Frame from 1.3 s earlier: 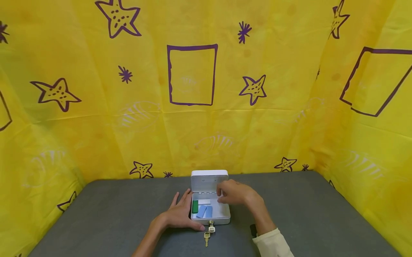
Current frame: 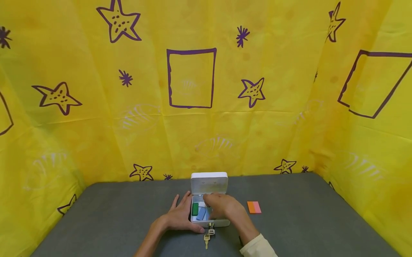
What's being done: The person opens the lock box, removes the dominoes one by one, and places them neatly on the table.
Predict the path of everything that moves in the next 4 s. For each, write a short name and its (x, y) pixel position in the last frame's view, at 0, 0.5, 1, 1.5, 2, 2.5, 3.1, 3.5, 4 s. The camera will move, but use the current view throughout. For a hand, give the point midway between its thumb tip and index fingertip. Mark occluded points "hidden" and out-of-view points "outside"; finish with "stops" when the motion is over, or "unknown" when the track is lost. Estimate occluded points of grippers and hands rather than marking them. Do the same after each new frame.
light blue domino: (208, 213) (209, 210) (214, 202) (225, 201) (233, 201) (243, 200) (251, 196) (259, 198) (263, 204)
right hand: (206, 216) (208, 212) (213, 205) (222, 204) (229, 204) (239, 202) (247, 198) (257, 199) (264, 204)

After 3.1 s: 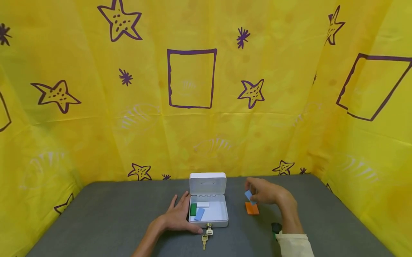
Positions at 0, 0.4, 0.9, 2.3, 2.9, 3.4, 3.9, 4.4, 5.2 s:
light blue domino: (250, 197) (257, 199) (261, 205) stops
right hand: (246, 199) (255, 199) (262, 205) (258, 209) (248, 202) (221, 206) (205, 211) (199, 218) (199, 213)

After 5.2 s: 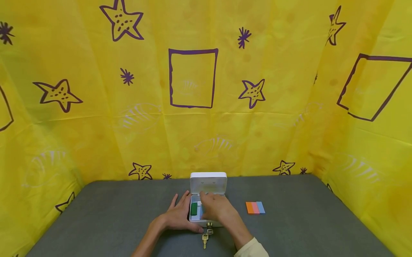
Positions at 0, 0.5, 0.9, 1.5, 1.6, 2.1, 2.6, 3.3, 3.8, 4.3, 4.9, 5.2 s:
light blue domino: (201, 212) (203, 206) (203, 203) (205, 201) (205, 200) (206, 201) (207, 201) (213, 197) (228, 195) (244, 189) (264, 196) (267, 205)
right hand: (200, 212) (203, 208) (201, 205) (202, 203) (202, 203) (204, 202) (203, 202) (212, 196) (226, 194) (241, 188) (265, 196) (269, 204)

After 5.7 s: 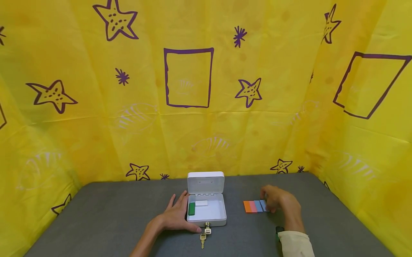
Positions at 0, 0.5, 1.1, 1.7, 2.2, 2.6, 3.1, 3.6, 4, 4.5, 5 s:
right hand: (263, 207) (261, 207) (260, 207) (244, 199) (211, 202) (202, 212) (201, 211) (203, 212) (202, 212) (205, 205) (206, 206)

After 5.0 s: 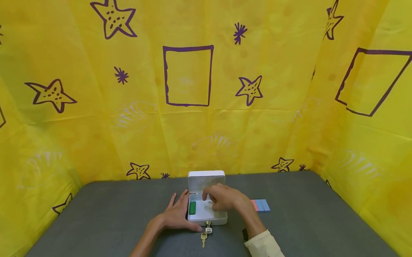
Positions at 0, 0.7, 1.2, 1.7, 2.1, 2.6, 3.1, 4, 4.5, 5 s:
white domino: (209, 205) (214, 201) (219, 197) (235, 194) (259, 193) (271, 205) stops
right hand: (206, 205) (213, 200) (215, 198) (232, 193) (257, 194) (272, 206) (271, 206) (271, 206) (271, 205) (244, 197)

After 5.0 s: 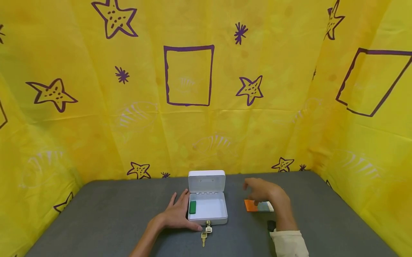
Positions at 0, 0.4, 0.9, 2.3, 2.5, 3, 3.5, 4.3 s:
green domino: (192, 207) (192, 207) (192, 207) (195, 200) (196, 199) (197, 195) (206, 191) (249, 179)
right hand: (244, 197) (214, 198) (193, 208) (193, 203) (194, 202) (194, 198) (201, 192) (245, 177)

